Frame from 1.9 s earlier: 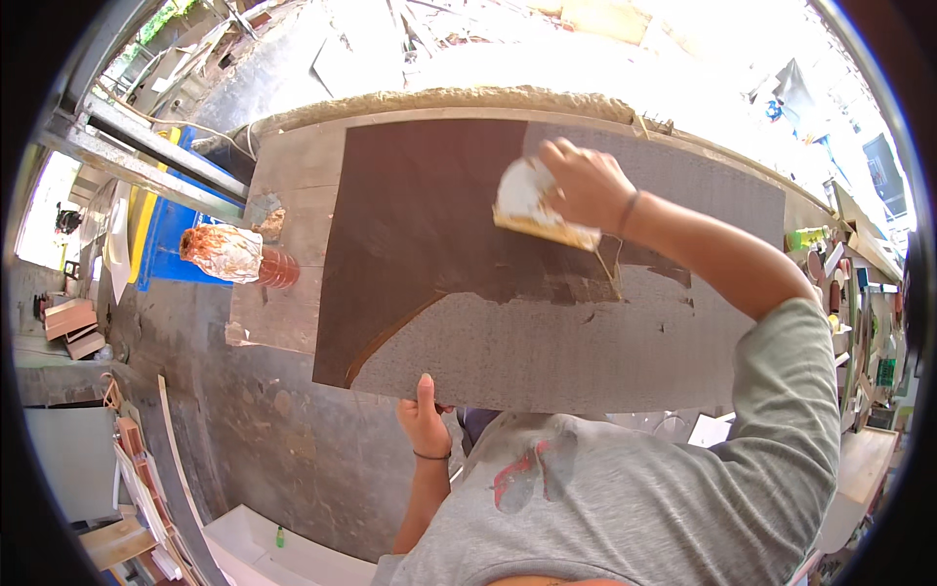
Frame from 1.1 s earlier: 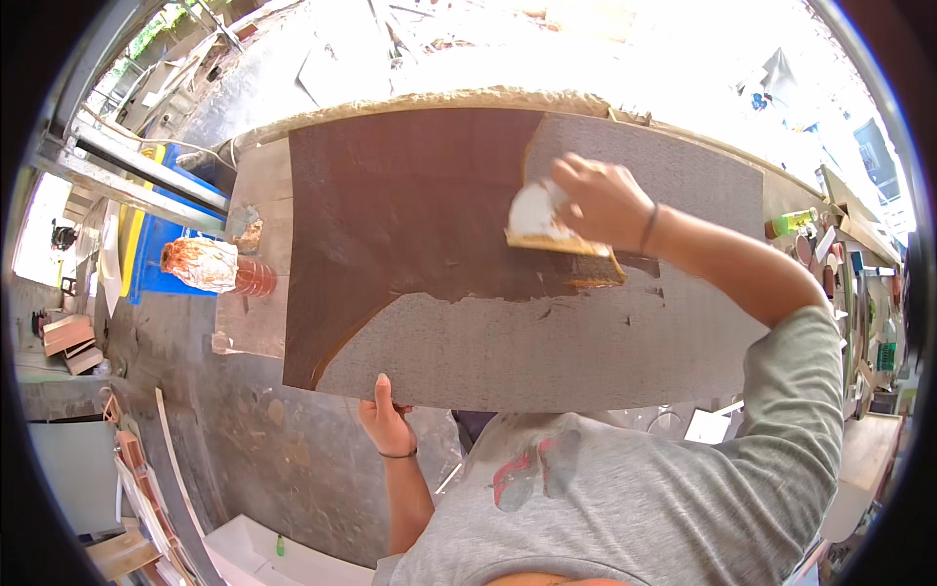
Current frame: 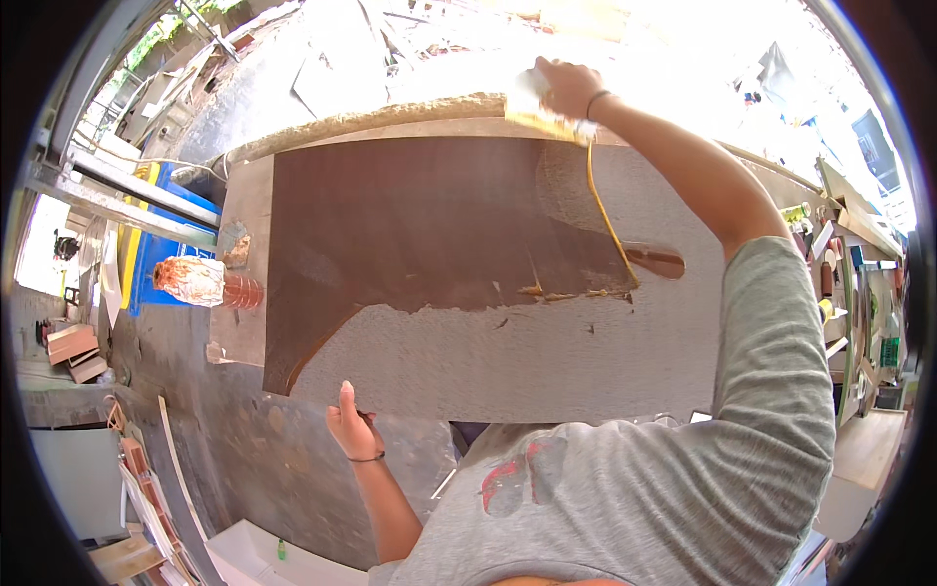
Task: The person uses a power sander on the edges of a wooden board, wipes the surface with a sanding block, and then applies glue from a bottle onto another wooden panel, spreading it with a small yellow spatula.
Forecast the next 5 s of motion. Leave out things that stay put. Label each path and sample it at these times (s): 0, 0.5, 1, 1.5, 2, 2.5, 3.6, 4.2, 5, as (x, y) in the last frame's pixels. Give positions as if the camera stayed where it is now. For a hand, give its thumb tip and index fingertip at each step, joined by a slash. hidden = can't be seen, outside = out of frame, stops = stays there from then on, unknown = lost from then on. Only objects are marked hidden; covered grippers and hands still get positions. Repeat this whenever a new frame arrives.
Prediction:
dark brown laminate sheet: (495, 281) (519, 275) (505, 277) (526, 270) (555, 270) (546, 265) (557, 287) (556, 278) (561, 271)
glue-stained white and yellow spatula: (545, 108) (652, 232) (609, 180) (664, 129) (678, 280) (638, 99) (692, 211) (718, 144) (711, 263)
left hand: (340, 385)/(349, 411) (341, 378)/(354, 384) (342, 385)/(359, 410) (352, 392)/(363, 397) (430, 398)/(431, 418) (430, 397)/(430, 416) (422, 405)/(418, 425) (424, 402)/(422, 417) (441, 396)/(449, 389)
right hand: (543, 94)/(540, 70) (661, 221)/(658, 189) (621, 169)/(624, 144) (670, 128)/(680, 103) (691, 274)/(687, 248) (647, 92)/(649, 69) (700, 202)/(708, 180) (726, 154)/(731, 132) (722, 258)/(733, 236)

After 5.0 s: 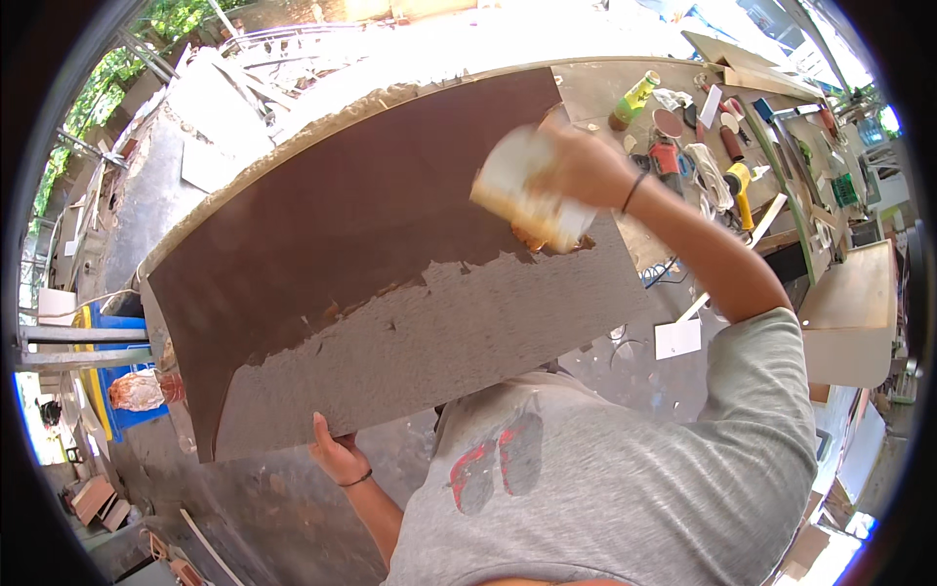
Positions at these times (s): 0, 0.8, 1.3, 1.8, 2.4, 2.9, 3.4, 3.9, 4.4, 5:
dark brown laminate sheet: (388, 264) (386, 253) (386, 267) (355, 281) (352, 287) (349, 284) (319, 302) (280, 330) (258, 330) (260, 347)
glue-stained white and yellow spatula: (530, 190) (528, 225) (554, 225) (637, 154) (593, 177) (583, 191) (567, 229) (281, 304) (290, 314) (224, 475)
left hand: (315, 415)/(326, 406) (316, 412)/(324, 400) (313, 408)/(326, 398) (320, 403)/(340, 398) (327, 395)/(341, 394) (314, 406)/(328, 403) (313, 414)/(327, 410) (323, 409)/(336, 407) stops
right hand: (538, 179)/(550, 148) (541, 206)/(560, 167) (561, 208)/(581, 176) (645, 139)/(653, 116) (625, 197)/(635, 153) (613, 211)/(611, 174) (548, 219)/(555, 201) (267, 307)/(278, 297) (293, 318)/(286, 305) (235, 483)/(229, 474)

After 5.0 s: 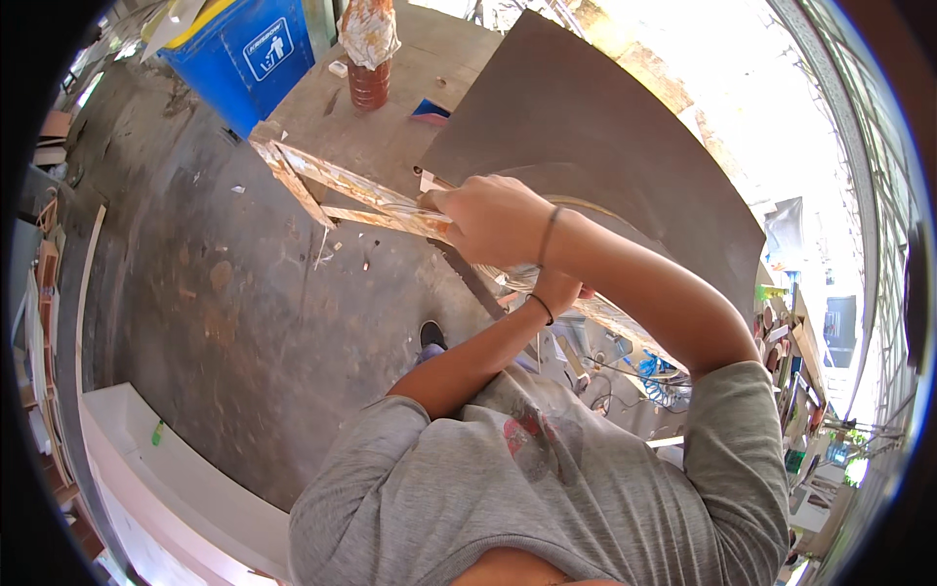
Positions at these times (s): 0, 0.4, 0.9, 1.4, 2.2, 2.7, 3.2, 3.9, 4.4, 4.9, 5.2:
dark brown laminate sheet: (600, 179) (627, 190) (617, 185) (622, 191) (630, 208) (643, 214) (651, 223) (667, 248) (681, 254) (695, 266) (704, 264)
glue-stained white and yellow spatula: (442, 202) (601, 213) (578, 184) (674, 226) (625, 229) (703, 264) (713, 255) (662, 318) (668, 340) (695, 352) (728, 315)
left hand: (595, 262)/(589, 275) (594, 257)/(596, 273) (630, 292)/(623, 294) (627, 280)/(623, 288) (655, 308)/(651, 312) (664, 305)/(661, 310) (673, 306)/(667, 311) (695, 318)/(687, 322) (706, 342)/(699, 345) (713, 346)/(704, 348) (715, 343)/(708, 347)
right hand: (463, 224)/(438, 208) (601, 234)/(592, 212) (587, 201)/(581, 186) (674, 222)/(668, 212) (641, 255)/(628, 239) (705, 267)/(697, 249) (721, 260)/(711, 235) (676, 324)/(664, 305) (680, 348)/(662, 338) (705, 360)/(695, 351) (738, 322)/(734, 314)

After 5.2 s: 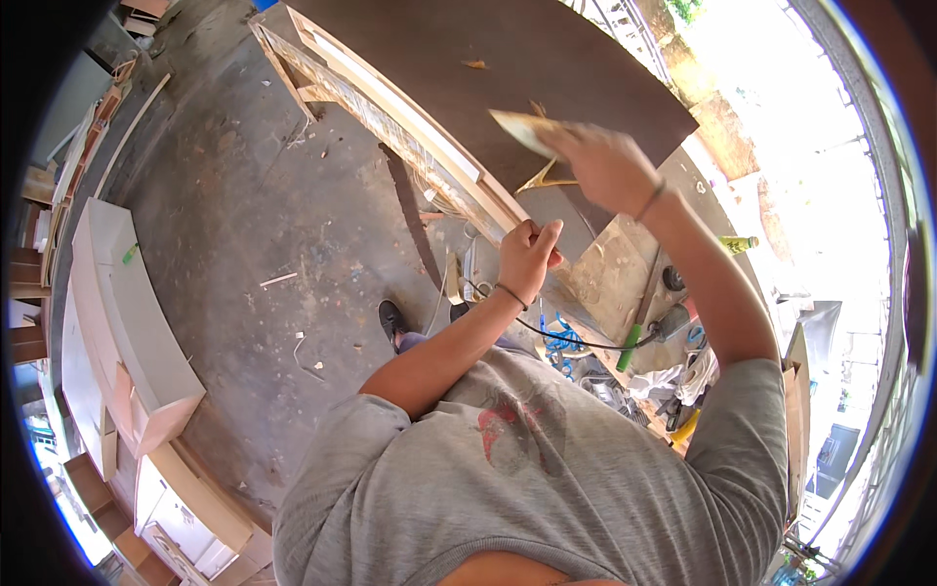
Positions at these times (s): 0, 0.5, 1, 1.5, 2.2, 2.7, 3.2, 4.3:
dark brown laminate sheet: (483, 62) (467, 67) (465, 76) (495, 93) (478, 65) (464, 59) (479, 74) (478, 73)
glue-stained white and yellow spatula: (533, 133) (511, 53) (490, 78) (572, 227) (547, 186) (454, 30) (572, 153) (698, 157)
left hand: (556, 224)/(553, 238) (555, 225)/(553, 245) (553, 231)/(552, 249) (453, 175)/(468, 186) (466, 158)/(471, 170) (481, 159)/(485, 169) (474, 162)/(478, 169) (407, 139)/(410, 141)
right hand: (575, 167)/(546, 135) (545, 55)/(518, 45) (533, 77)/(500, 75) (616, 249)/(581, 232) (580, 239)/(556, 203) (477, 32)/(461, 27) (606, 159)/(574, 150) (712, 208)/(700, 170)

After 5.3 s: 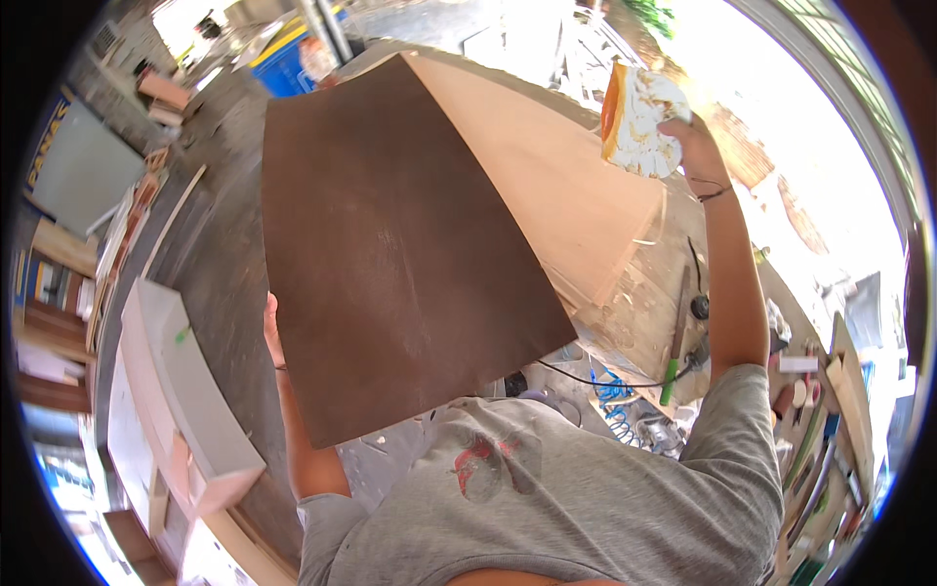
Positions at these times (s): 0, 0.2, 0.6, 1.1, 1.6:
dark brown laminate sheet: (392, 249) (378, 277) (341, 326) (297, 407) (249, 452)
glue-stained white and yellow spatula: (643, 122) (578, 112) (523, 187) (483, 246) (439, 289)
left hand: (276, 291)/(304, 267) (260, 333)/(278, 309) (243, 403)/(256, 374) (241, 425)/(252, 412) (225, 493)/(228, 479)
right hand: (668, 124)/(659, 108) (591, 123)/(580, 97) (530, 207)/(522, 190) (486, 251)/(460, 232) (433, 284)/(429, 276)

